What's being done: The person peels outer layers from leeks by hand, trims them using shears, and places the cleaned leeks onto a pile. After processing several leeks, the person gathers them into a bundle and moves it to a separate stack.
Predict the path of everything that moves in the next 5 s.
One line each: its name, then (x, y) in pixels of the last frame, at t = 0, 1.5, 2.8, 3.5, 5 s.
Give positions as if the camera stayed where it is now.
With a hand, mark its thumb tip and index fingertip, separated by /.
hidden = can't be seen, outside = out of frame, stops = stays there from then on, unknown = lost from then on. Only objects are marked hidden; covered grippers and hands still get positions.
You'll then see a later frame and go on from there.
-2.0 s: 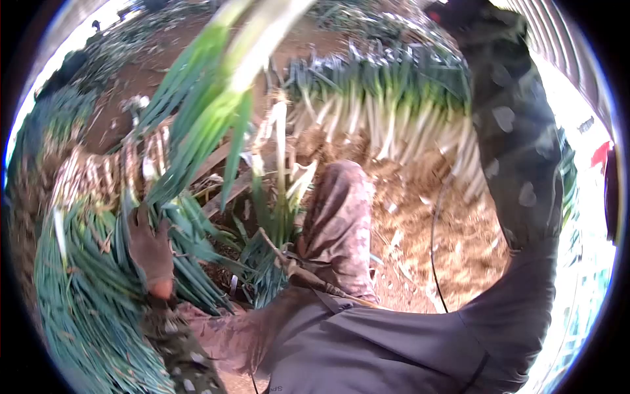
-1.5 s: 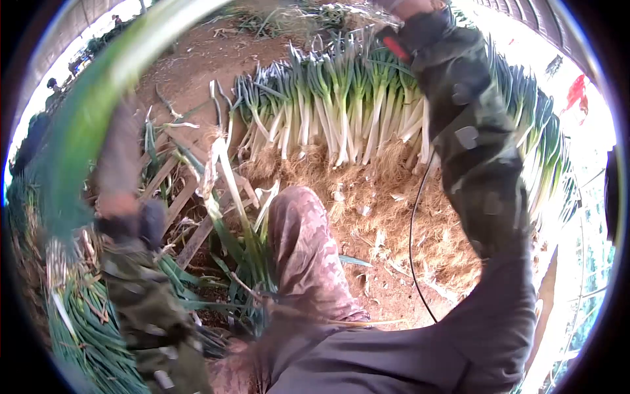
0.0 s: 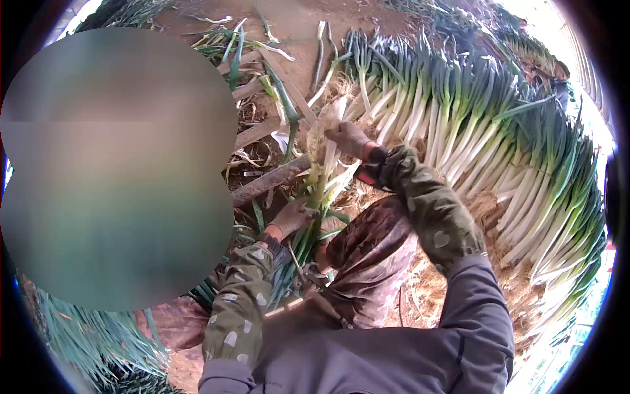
leek with hairy roots: (321, 187) (290, 176) (491, 157) hidden hidden
thick leek with long white stem: (331, 195) (331, 195) (331, 195) (323, 200) (227, 211)
left hand: (319, 209)/(313, 198) (310, 192)/(307, 181) (275, 240)/(266, 215) (290, 263)/(284, 252) (256, 253)/(258, 255)
right hand: (324, 136)/(335, 143) (285, 124)/(309, 95) (478, 170)/(481, 171) (332, 184)/(333, 185) (263, 208)/(259, 200)

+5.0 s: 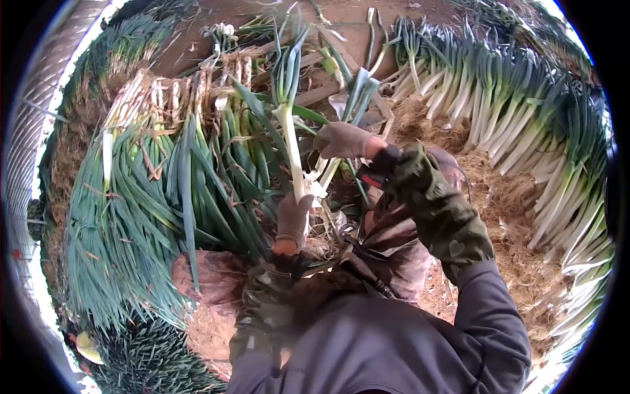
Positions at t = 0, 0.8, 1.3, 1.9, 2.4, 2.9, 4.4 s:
thick leek with long white stem: (291, 143) (328, 129) (469, 120) (370, 132) (337, 157) (325, 179) (556, 153)
strip of outer leek leaves: hidden (306, 145) (292, 139) outside hidden hidden hidden
left hand: (311, 193)/(312, 197) (298, 191)/(315, 197) (232, 173)/(228, 169) (337, 68)/(306, 48) (310, 114)/(308, 119) (313, 147)/(309, 145) (273, 178)/(265, 170)
right hand: (323, 149)/(319, 144) (330, 90)/(323, 105) (491, 77)/(473, 87) (358, 137)/(361, 128) (339, 183)/(335, 168) (331, 213)/(335, 187) (542, 157)/(539, 158)

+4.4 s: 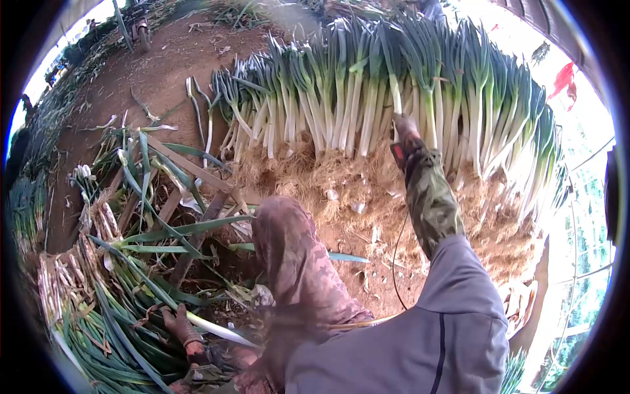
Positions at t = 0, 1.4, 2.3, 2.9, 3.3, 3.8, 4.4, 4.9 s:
loose leek leaf scraps: (162, 295) (119, 160) hidden hidden hidden hidden hidden hidden
metal trimming tool with hose: hidden (260, 305) (208, 250) (217, 254) (217, 254) (217, 254) (213, 243) (222, 241)
bunch of unpeeled leeks: (128, 297) (128, 297) (128, 297) (129, 295) (147, 283) (168, 278) (156, 262) (167, 267)
left hand: (180, 305)/(171, 301) (130, 214)/(116, 209) (173, 361)/(145, 358) (186, 353)/(179, 355) (213, 329)/(204, 316) (156, 385)/(143, 388) (170, 281)/(155, 268) (134, 326)/(122, 310)
right hand: (391, 110)/(389, 113) (245, 302)/(247, 289) (195, 260)/(187, 239) (165, 332)/(165, 332) (202, 289)/(201, 288) (211, 330)/(218, 310) (215, 277)/(207, 249) (226, 277)/(222, 254)

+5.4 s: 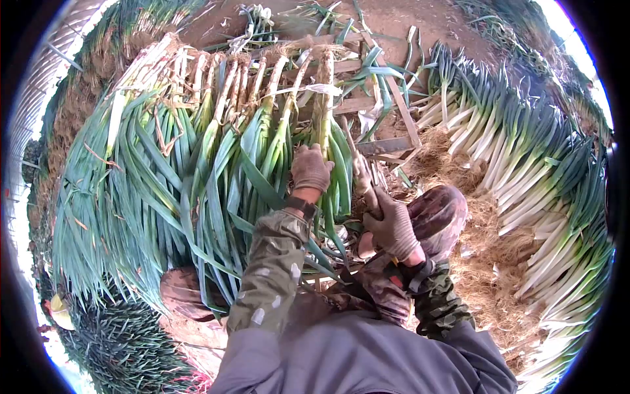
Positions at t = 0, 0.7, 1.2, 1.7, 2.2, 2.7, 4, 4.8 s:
metal trimming tool with hose: (363, 179) (358, 197) (357, 171) (350, 129) (343, 93) (362, 111) (339, 127) (337, 95)
leek with pale stem: (323, 133) (333, 138) (334, 128) (332, 113) (332, 113) (355, 121) (361, 126) (361, 126)
left hand: (333, 164)/(319, 152) (335, 169)/(324, 153) (336, 161)/(326, 148) (344, 154)/(331, 137) (337, 152)/(324, 131) (362, 161)/(351, 145) (322, 153)/(308, 151) (325, 155)/(320, 153)
right hand: (364, 220)/(366, 192) (364, 217)/(371, 204) (362, 188)/(370, 182) (352, 143)/(362, 138) (341, 96)/(351, 98) (355, 121)/(360, 120) (337, 142)/(348, 140) (337, 109)/(346, 108)

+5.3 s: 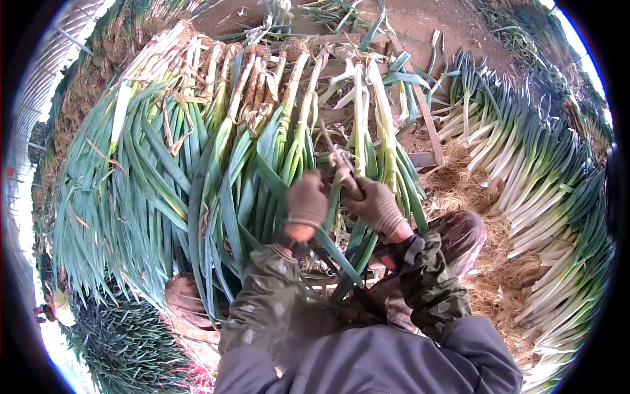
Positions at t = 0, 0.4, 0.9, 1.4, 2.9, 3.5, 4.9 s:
metal trimming tool with hose: (343, 170) (318, 189) (322, 135) (319, 113) (364, 150) (304, 176) (323, 115)
slender leek: (299, 138) (297, 138) (303, 130) (303, 128) (356, 156) (343, 156) (343, 156)
thick leek with yellow-green neck: (283, 120) (283, 120) (283, 120) (283, 120) (283, 120) (277, 127) (304, 125)
left hand: (326, 187)/(324, 182) (294, 159)/(289, 149) (295, 153)/(292, 152) (296, 155)/(292, 151) (352, 182)/(354, 180) (273, 156)/(269, 144) (308, 142)/(300, 135)
right hand: (346, 200)/(356, 191) (324, 215)/(337, 206) (322, 153)/(332, 152) (319, 129)/(328, 124) (357, 176)/(366, 167) (311, 200)/(321, 191) (322, 135)/(328, 132)

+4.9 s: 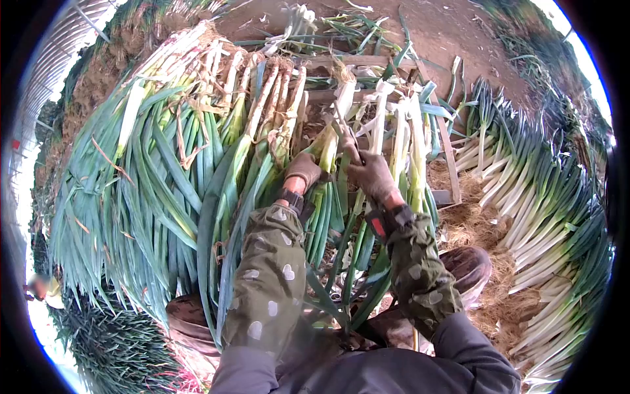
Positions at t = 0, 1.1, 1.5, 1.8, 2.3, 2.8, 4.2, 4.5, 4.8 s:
metal trimming tool with hose: (349, 146) (397, 199) (409, 184) (354, 210) (342, 230) (328, 264) (331, 175) (330, 143) (342, 138)
thick leek with yellow-green neck: (328, 153) (383, 202) (403, 205) (396, 226) stops
leek with brownish outer skin: (287, 130) (287, 130) (287, 130) (287, 130) (286, 140) (300, 172) (309, 184) (311, 184) (317, 179)
left hand: (329, 171)/(321, 161) (362, 207)/(359, 211) (384, 220)/(380, 219) (302, 185)/(297, 178) (280, 167)/(274, 160) (290, 212)/(287, 208) (293, 218)/(292, 215) (296, 219)/(293, 213) (301, 220)/(299, 213)
right hand: (347, 167)/(352, 164) (395, 227)/(405, 220) (401, 206)/(410, 201) (362, 242)/(366, 228) (346, 265)/(358, 254) (337, 288)/(348, 275) (330, 193)/(343, 186) (325, 153)/(339, 154) (337, 156)/(350, 154)

